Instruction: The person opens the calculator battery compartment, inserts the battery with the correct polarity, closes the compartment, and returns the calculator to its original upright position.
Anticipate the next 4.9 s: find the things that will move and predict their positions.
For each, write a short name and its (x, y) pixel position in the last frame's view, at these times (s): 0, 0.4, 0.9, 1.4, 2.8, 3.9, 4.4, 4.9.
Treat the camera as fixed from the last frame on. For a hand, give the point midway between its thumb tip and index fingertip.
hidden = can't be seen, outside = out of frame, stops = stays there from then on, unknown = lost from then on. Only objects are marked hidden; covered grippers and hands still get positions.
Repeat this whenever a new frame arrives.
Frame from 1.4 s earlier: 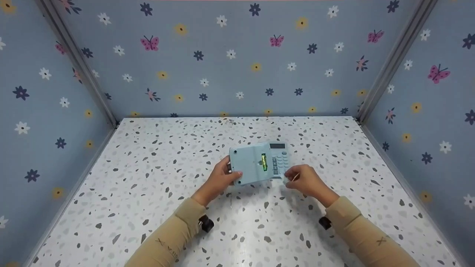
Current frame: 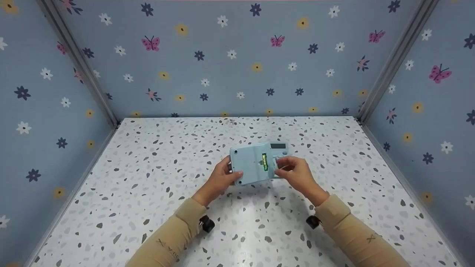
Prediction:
light blue battery cover: (275, 164) (273, 164) (270, 163) (267, 162) (265, 161) hidden hidden hidden
right hand: (270, 164) (267, 162) (263, 160) (262, 158) (261, 161) (264, 155) stops

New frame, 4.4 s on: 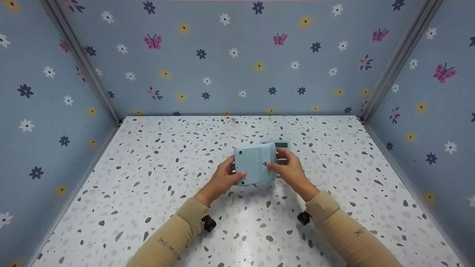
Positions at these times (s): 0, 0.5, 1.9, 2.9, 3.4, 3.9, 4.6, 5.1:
light blue calculator: (255, 164) (257, 166) (261, 167) (255, 165) (250, 163) (242, 157) (236, 152) (235, 152)
left hand: (240, 159) (243, 163) (248, 174) (236, 170) (233, 168) (226, 163) (222, 158) (221, 158)
right hand: (266, 153) (267, 153) (273, 151) (267, 147) (262, 146) (254, 143) (248, 141) (245, 144)

